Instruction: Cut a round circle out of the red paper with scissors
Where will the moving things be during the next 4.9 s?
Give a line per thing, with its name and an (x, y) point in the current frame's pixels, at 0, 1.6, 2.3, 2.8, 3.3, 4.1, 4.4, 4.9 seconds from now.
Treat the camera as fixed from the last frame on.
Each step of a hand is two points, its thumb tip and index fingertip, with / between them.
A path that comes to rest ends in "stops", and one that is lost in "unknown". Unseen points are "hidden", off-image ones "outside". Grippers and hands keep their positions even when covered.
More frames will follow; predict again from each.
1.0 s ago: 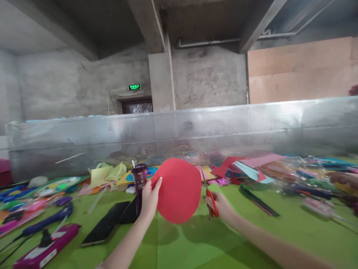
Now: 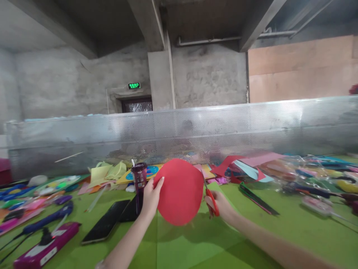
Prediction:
red paper circle: (179, 191) (191, 217) (191, 213) (180, 181) stops
red-handled scissors: (210, 197) (217, 181) (214, 181) (215, 186) (212, 188) stops
left hand: (163, 178)/(164, 175) (180, 191)/(181, 186) (179, 193)/(179, 186) (163, 180)/(164, 179) stops
right hand: (205, 199)/(208, 202) (208, 182)/(206, 186) (205, 186)/(208, 188) (209, 188)/(213, 191) (208, 193)/(212, 196) (208, 194)/(213, 200) stops

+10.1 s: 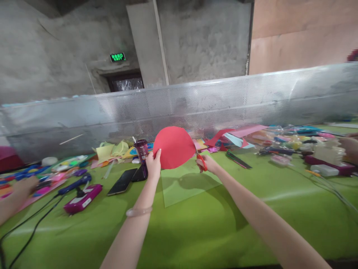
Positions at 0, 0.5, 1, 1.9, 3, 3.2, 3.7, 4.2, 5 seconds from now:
red paper circle: (174, 147) (174, 147) (174, 149) (180, 156) (181, 158) (180, 158) (178, 159) stops
red-handled scissors: (200, 159) (200, 160) (203, 156) (208, 156) stops
left hand: (160, 149)/(161, 152) (160, 150)/(161, 151) (162, 150)/(162, 151) (167, 153)/(167, 151) stops
right hand: (197, 162)/(200, 166) (196, 161)/(200, 167) (199, 157)/(202, 162) (204, 160)/(208, 161) stops

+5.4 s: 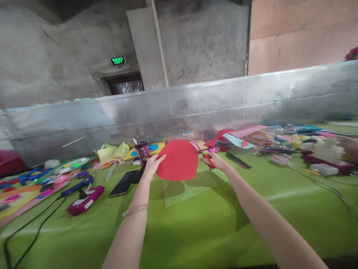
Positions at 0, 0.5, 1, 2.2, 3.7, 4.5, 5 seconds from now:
red paper circle: (178, 160) (180, 158) (180, 158) (180, 158) (179, 168) (179, 167) (178, 164)

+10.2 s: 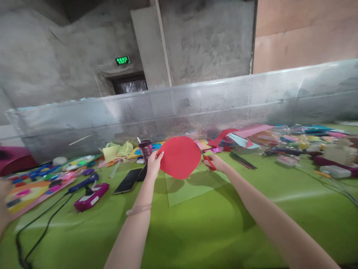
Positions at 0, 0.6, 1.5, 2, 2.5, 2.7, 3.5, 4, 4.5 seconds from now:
red paper circle: (180, 157) (180, 158) (180, 158) (182, 161) (182, 162) stops

